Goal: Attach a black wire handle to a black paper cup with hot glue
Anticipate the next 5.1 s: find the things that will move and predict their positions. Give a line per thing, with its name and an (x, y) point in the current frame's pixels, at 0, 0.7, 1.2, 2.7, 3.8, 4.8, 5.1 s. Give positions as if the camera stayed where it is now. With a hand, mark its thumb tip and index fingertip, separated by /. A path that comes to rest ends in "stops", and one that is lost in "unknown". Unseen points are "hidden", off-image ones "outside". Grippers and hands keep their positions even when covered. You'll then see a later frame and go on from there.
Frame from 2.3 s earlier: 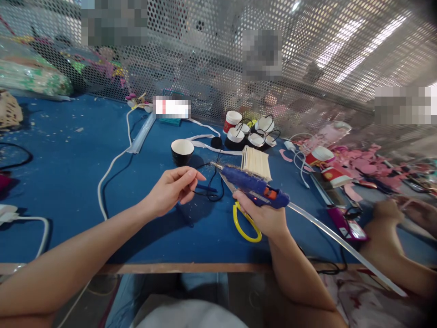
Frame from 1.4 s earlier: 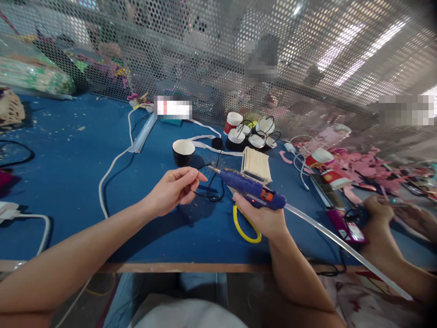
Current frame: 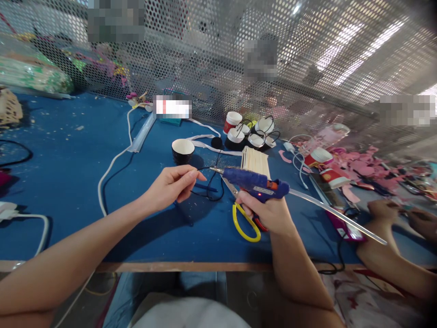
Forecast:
blue hot glue gun: (254, 181) (253, 179) (253, 178) (254, 156) stops
black wire handle: (201, 169) (202, 172) (198, 164) (200, 142) (188, 130) stops
left hand: (199, 171)/(204, 181) (196, 178)/(204, 178) (191, 168)/(198, 169) (181, 140)/(195, 146) (177, 124)/(175, 133) (182, 139)/(181, 139) (181, 141)/(180, 140)
right hand: (239, 191)/(240, 199) (242, 189)/(241, 203) (243, 189)/(241, 199) (253, 156)/(256, 163) (200, 135)/(199, 137) (192, 138)/(191, 140) (192, 140)/(192, 142)

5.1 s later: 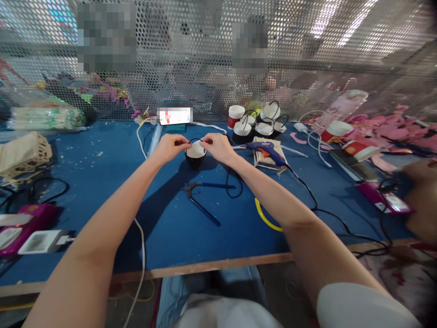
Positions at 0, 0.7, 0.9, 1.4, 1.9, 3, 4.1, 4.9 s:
black wire handle: (195, 138) (195, 141) (197, 142) (220, 169) (230, 183) (228, 189) (233, 191) (235, 192)
black paper cup: (195, 156) (198, 154) (199, 156) (225, 185) (232, 192) (232, 199) (232, 199) (236, 200)
left hand: (192, 147)/(190, 147) (193, 164)/(194, 154) (196, 166)/(194, 158) (219, 195)/(212, 188) (227, 204)/(222, 199) (225, 208)/(220, 206) (226, 208)/(223, 207) (225, 208)/(228, 203)
right hand: (201, 143)/(202, 145) (204, 145)/(203, 146) (205, 148)/(205, 150) (232, 170)/(230, 170) (238, 185)/(234, 179) (239, 185)/(234, 186) (242, 188)/(241, 191) (247, 187)/(245, 192)

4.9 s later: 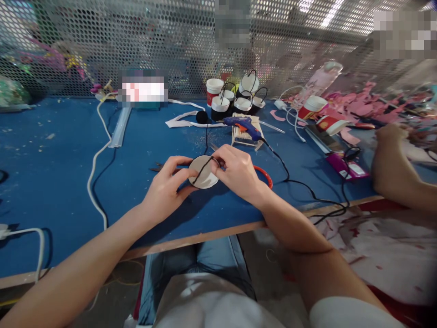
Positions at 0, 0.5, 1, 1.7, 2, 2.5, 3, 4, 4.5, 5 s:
black paper cup: (203, 172) (206, 171) (206, 172) (207, 177) (207, 177) (205, 174) (204, 173) (205, 178) stops
left hand: (195, 183)/(197, 177) (196, 183)/(197, 180) (197, 184)/(199, 182) (197, 186)/(211, 168) (197, 185)/(211, 170) (197, 183)/(207, 166) (198, 183)/(202, 181) (200, 189)/(206, 192) (203, 194)/(211, 184) (203, 193)/(210, 189)
right hand: (218, 160)/(215, 165) (220, 158)/(217, 163) (219, 159)/(216, 164) (215, 165)/(216, 167) (213, 165)/(215, 167) (213, 164)/(214, 166) (212, 163)/(214, 165) (210, 166)/(210, 169) (212, 165)/(211, 168) (215, 165)/(212, 169)

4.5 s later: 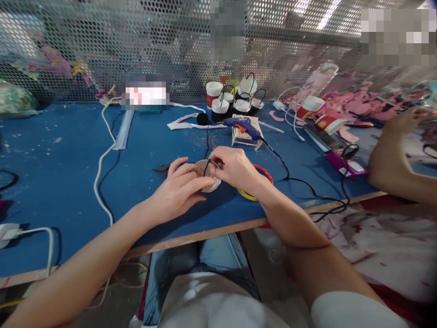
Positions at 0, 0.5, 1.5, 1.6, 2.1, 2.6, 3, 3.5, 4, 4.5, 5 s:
black wire handle: (207, 166) (209, 168) (209, 167) (207, 166) (203, 170) (210, 176) (210, 176) (211, 168) (216, 167) (214, 173) (204, 151)
black paper cup: (208, 177) (208, 179) (208, 179) (208, 179) (207, 178) (207, 180) (207, 180) (207, 172) (209, 166) (207, 175) (192, 168)
left hand: (205, 192)/(213, 182) (205, 191)/(212, 186) (205, 194)/(213, 180) (204, 193)/(212, 178) (206, 195)/(206, 157) (204, 194)/(215, 168) (202, 192)/(216, 169) (202, 188)/(212, 165) (189, 172)/(188, 156) (207, 199)/(203, 151) (204, 186)/(193, 156)
right hand: (213, 164)/(212, 167) (216, 164)/(213, 168) (214, 166)/(212, 168) (214, 166)/(211, 168) (211, 167)/(212, 170) (215, 169)/(212, 171) (215, 169)/(214, 170) (217, 161)/(215, 164) (223, 153)/(219, 160) (213, 162)/(213, 162) (198, 185)/(201, 179)

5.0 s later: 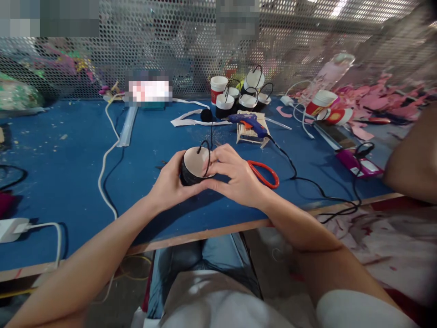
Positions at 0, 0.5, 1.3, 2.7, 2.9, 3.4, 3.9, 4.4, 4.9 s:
black wire handle: (208, 149) (207, 151) (212, 149) (226, 164) (205, 140) (211, 153) (214, 159) (206, 161) (216, 173)
black paper cup: (195, 167) (196, 169) (197, 168) (206, 179) (194, 165) (198, 169) (200, 173) (193, 164) (200, 170)
left hand: (208, 185)/(196, 154) (210, 187)/(198, 155) (210, 189)/(196, 152) (214, 200)/(205, 166) (207, 182)/(189, 152) (205, 183)/(192, 146) (209, 191)/(197, 155) (197, 175)/(186, 141) (196, 179)/(196, 146)
right hand: (201, 184)/(204, 178) (200, 182)/(206, 185) (216, 162)/(212, 161) (203, 169)/(208, 164) (213, 150)/(214, 151) (214, 152)/(212, 153) (217, 153)/(212, 156) (203, 171)/(209, 173) (210, 164)/(225, 172)

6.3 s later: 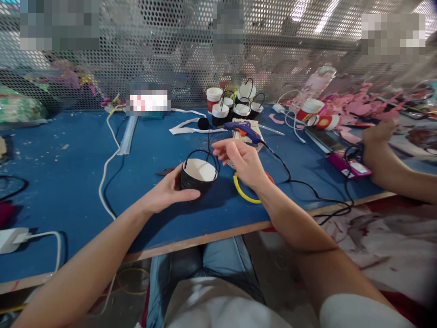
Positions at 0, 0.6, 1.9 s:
black wire handle: (203, 151) (229, 188) (243, 42)
black paper cup: (198, 177) (208, 205) (238, 78)
left hand: (202, 192)/(202, 165) (199, 222)/(218, 193) (198, 183)/(193, 161)
right hand: (222, 148)/(211, 149) (204, 192)/(212, 190) (245, 50)/(246, 64)

